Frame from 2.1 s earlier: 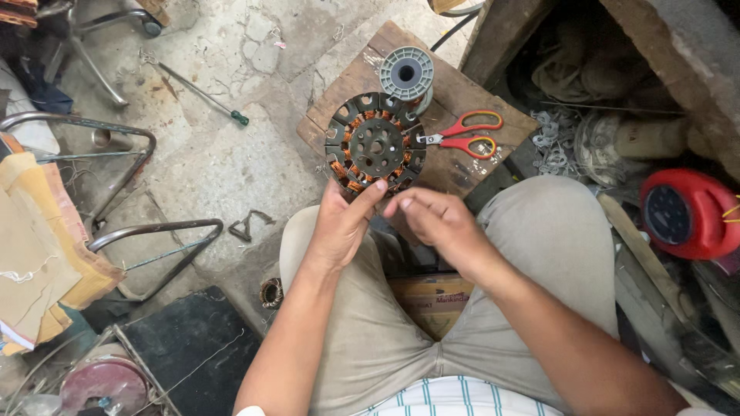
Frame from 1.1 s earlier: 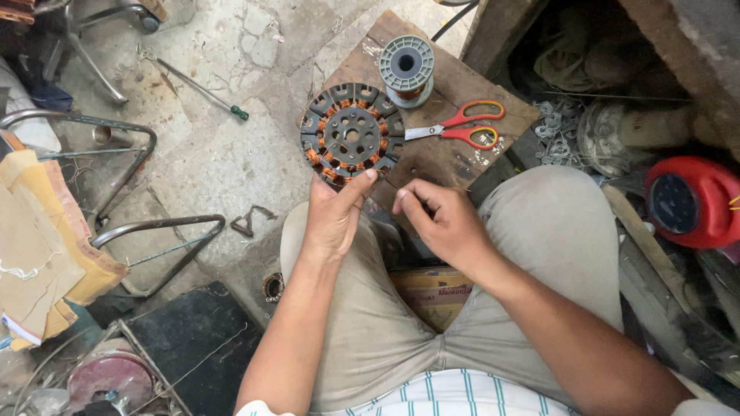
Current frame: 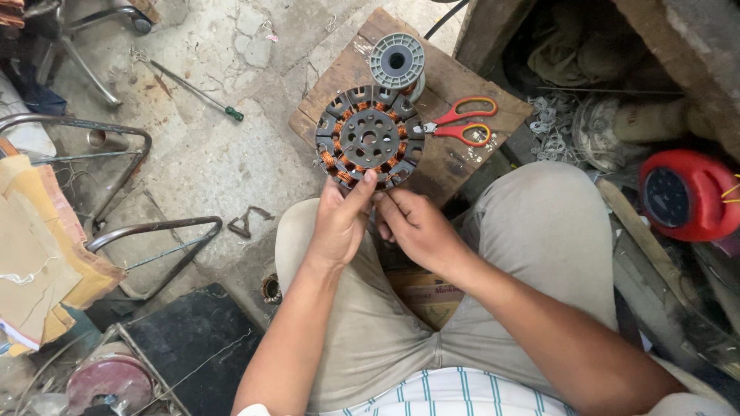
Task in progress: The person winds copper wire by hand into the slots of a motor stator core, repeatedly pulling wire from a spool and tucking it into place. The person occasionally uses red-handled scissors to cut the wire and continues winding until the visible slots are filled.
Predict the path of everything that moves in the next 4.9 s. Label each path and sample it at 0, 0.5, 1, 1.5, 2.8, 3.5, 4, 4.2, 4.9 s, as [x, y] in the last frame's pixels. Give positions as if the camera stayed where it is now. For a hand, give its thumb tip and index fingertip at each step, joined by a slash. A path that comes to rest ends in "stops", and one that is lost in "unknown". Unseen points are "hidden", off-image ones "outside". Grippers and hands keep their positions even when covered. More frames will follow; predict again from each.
round motor stator core with copper coils: [369, 138] [364, 135] [362, 137] [356, 136] [371, 134] [365, 132] [352, 129] [351, 130] [357, 131]
thin copper wire strand: [383, 192] [388, 195] [403, 175] [395, 180] [393, 190] [402, 170] [383, 183] stops
left hand: [367, 176]/[371, 159] [373, 179]/[366, 157] [383, 186]/[366, 151] [376, 179]/[364, 146] [380, 177]/[372, 156] [379, 181]/[368, 150] [366, 169]/[353, 136] [364, 168]/[354, 137] [366, 170]/[363, 145]
right hand: [380, 199]/[382, 220] [391, 202]/[377, 215] [409, 176]/[402, 197] [401, 182]/[394, 207] [395, 196]/[396, 201] [410, 175]/[405, 169] [390, 196]/[391, 187] [394, 189]/[392, 182] [398, 188]/[381, 185]

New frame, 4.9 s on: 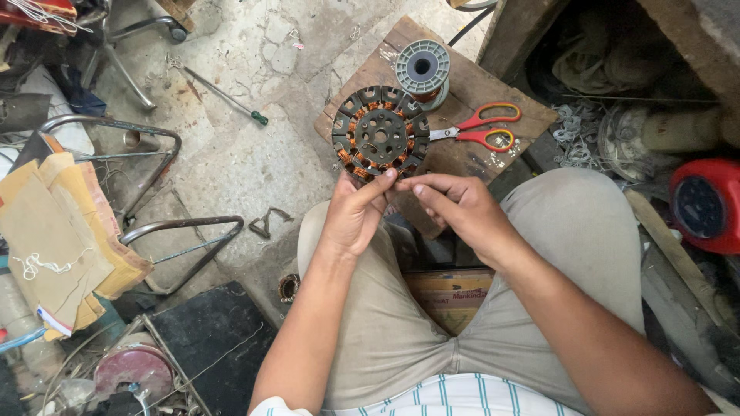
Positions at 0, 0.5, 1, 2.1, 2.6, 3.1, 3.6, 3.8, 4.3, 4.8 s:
round motor stator core with copper coils: [380, 135] [383, 138] [359, 133] [395, 140] [386, 135] [391, 139] [371, 137] [368, 136] [381, 141] [378, 137]
thin copper wire strand: [404, 184] [418, 175] [409, 181] [407, 194] [406, 193] [418, 180] [414, 185] [410, 186] [401, 190] [401, 197]
left hand: [388, 173]/[385, 148] [402, 184]/[385, 150] [382, 173]/[367, 143] [389, 173]/[394, 153] [389, 172]/[385, 151] [399, 185]/[388, 155] [388, 179]/[371, 143] [384, 176]/[366, 142] [387, 178]/[379, 145] [388, 175]/[383, 154]
right hand: [418, 192]/[401, 188] [425, 177]/[428, 173] [423, 188]/[427, 194] [406, 198]/[410, 207] [412, 199]/[402, 197] [425, 179]/[422, 178] [423, 184]/[430, 186] [419, 190]/[422, 205] [403, 197]/[410, 201] [406, 206]/[401, 199]

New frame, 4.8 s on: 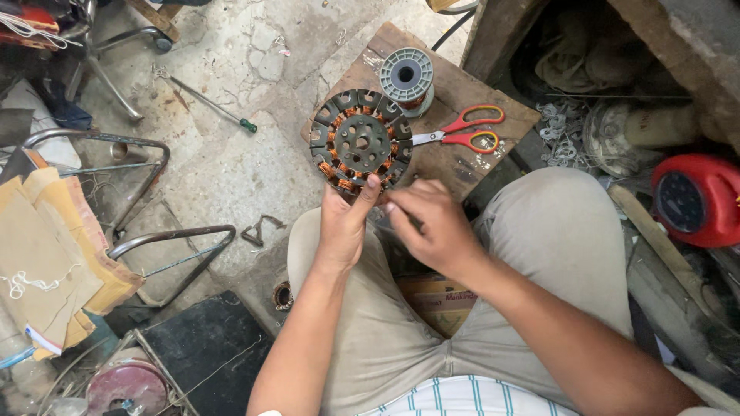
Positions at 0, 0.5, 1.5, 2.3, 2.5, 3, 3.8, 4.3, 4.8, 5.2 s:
round motor stator core with copper coils: [361, 142] [372, 144] [357, 142] [353, 140] [351, 139] [365, 142] [354, 141] [335, 136] [330, 134] [342, 135]
thin copper wire strand: [386, 201] [408, 174] [388, 184] [381, 191] [387, 195] [402, 173] [421, 73] [420, 96] [405, 143] [441, 180]
left hand: [372, 180]/[367, 159] [394, 193]/[372, 157] [371, 182]/[356, 145] [370, 177]/[361, 151] [377, 177]/[358, 155] [392, 186]/[372, 155] [378, 179]/[356, 142] [352, 175]/[334, 139] [350, 177]/[330, 138] [356, 179]/[343, 141]
right hand: [391, 210]/[386, 203] [411, 181]/[422, 168] [395, 188]/[395, 186] [385, 215]/[381, 195] [392, 205]/[389, 191] [410, 175]/[414, 170] [420, 79]/[423, 65] [423, 106]/[422, 94] [505, 20]/[459, 59] [433, 76]/[387, 102]

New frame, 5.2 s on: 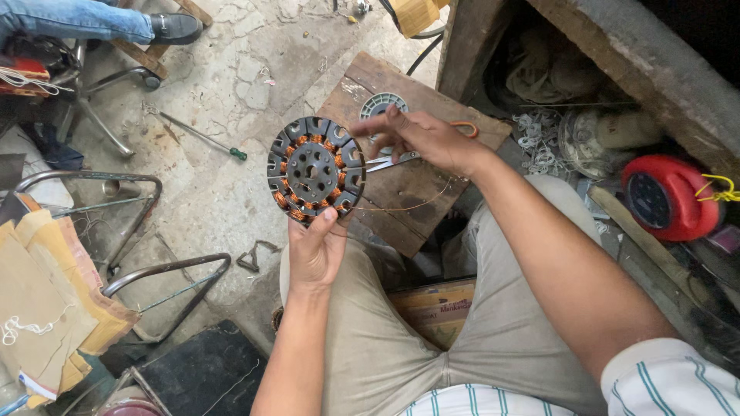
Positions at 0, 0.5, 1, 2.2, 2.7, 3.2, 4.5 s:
thin copper wire strand: [414, 207] [451, 96] [396, 183] [453, 101] [429, 109] [414, 119] [413, 139]
right hand: [395, 111]/[359, 134] [494, 36]/[474, 63] [415, 166]/[435, 132] [485, 44]/[465, 47] [436, 133]/[436, 105] [414, 121]/[421, 113] [414, 147]/[414, 113]

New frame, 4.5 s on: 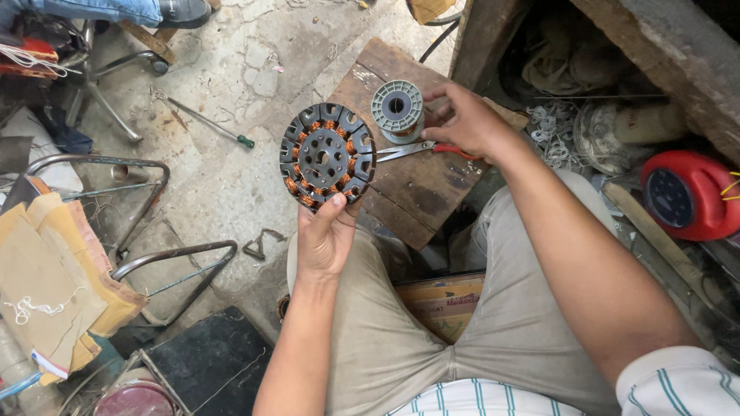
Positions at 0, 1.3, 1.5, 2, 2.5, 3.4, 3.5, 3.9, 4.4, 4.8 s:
thin copper wire strand: [425, 129] [413, 167] [413, 109] [429, 151] [459, 52] [431, 128] [429, 124] [424, 91] [397, 108] [522, 27]
right hand: [426, 137]/[427, 103] [427, 90]/[428, 64] [411, 115]/[413, 94] [399, 98]/[392, 101] [482, 35]/[474, 15] [424, 116]/[429, 96] [424, 113]/[427, 88] [429, 95]/[426, 85] [402, 112]/[405, 107] [579, 20]/[556, 19]

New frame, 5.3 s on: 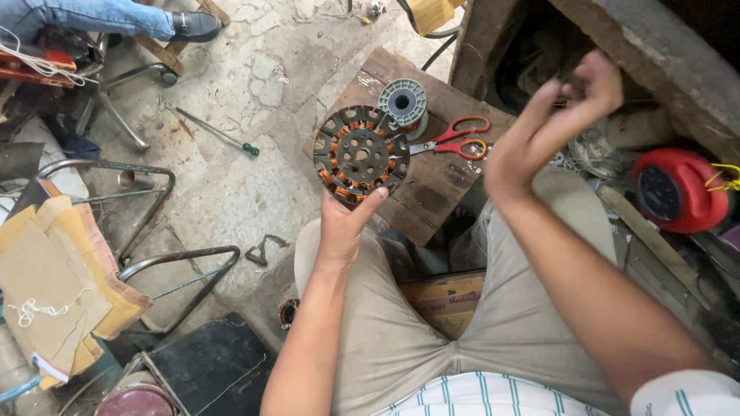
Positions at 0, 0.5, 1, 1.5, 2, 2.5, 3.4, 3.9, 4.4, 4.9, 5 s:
thin copper wire strand: [560, 92] [400, 196] [401, 188] [387, 205] [411, 178] [398, 191] [384, 201] [386, 205] [405, 178] [402, 190] [397, 191]
left hand: [383, 194]/[366, 162] [379, 190]/[361, 157] [384, 189]/[371, 158] [374, 181]/[368, 161] [385, 189]/[373, 162] [376, 185]/[359, 154] stops
right hand: [534, 94]/[555, 67] [413, 204]/[417, 198] [405, 193]/[413, 195] [392, 216]/[389, 208] [419, 179]/[403, 192] [408, 191]/[411, 205] [387, 210]/[391, 210] [389, 215]/[389, 208] [413, 179]/[395, 190] [411, 190]/[414, 203] [407, 193]/[411, 205]

